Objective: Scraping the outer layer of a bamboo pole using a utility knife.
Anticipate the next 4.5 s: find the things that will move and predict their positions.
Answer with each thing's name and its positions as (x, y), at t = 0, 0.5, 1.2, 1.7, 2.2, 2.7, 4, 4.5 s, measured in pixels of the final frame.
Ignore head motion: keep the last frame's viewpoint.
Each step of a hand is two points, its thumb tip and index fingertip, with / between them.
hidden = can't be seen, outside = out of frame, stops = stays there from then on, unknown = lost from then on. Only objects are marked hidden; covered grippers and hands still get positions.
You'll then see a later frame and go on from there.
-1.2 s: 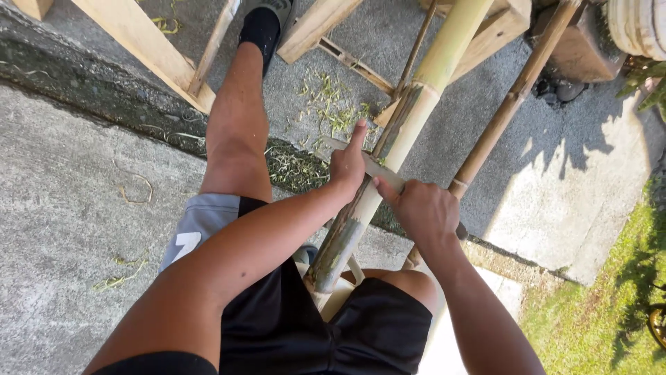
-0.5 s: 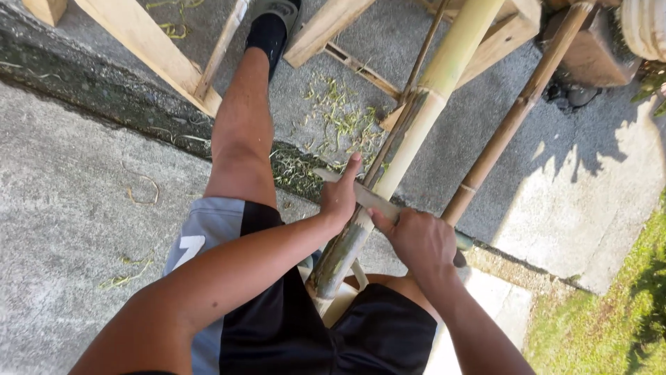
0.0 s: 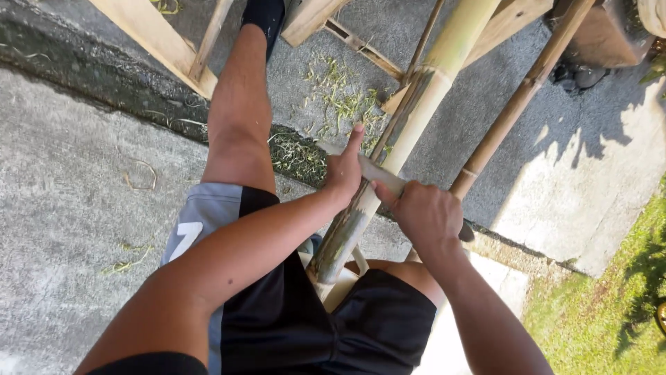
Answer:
long steel knife with dark handle: (390, 181) (392, 174) (435, 90) (420, 110) (419, 132) (425, 98) (405, 154) (414, 149)
left hand: (359, 130)/(357, 167) (361, 118)/(360, 160) (406, 23)/(398, 70) (398, 53)/(391, 99) (389, 64)/(390, 107) (400, 32)/(394, 79) (381, 196)/(376, 177) (384, 199)/(381, 177)
right hand: (374, 188)/(412, 209) (376, 178)/(413, 202) (417, 94)/(464, 129) (407, 126)/(444, 160) (401, 128)/(439, 151) (409, 117)/(442, 143) (389, 159)/(425, 182) (396, 154)/(433, 175)

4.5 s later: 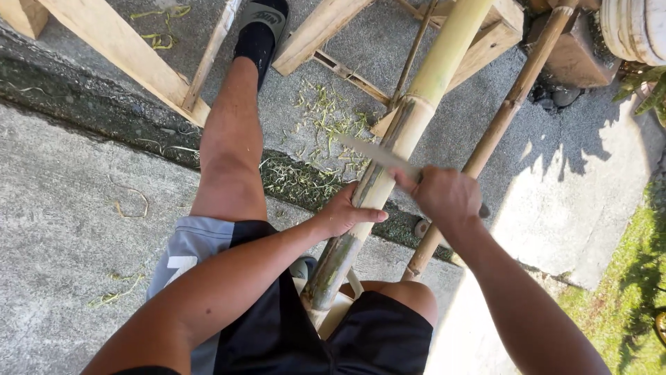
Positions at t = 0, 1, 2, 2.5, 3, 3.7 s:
long steel knife with dark handle: (408, 170) (396, 189) (402, 182) (404, 173) (406, 183) (421, 132)
left hand: (383, 218)/(379, 197) (362, 139)/(367, 174) (370, 137)/(365, 176) (380, 124)/(376, 159) (381, 126)/(375, 162) (401, 74)/(395, 118)
right hand: (392, 175)/(427, 193) (381, 192)/(419, 213) (382, 185)/(423, 205) (389, 177)/(427, 205) (393, 182)/(428, 207) (406, 136)/(444, 166)

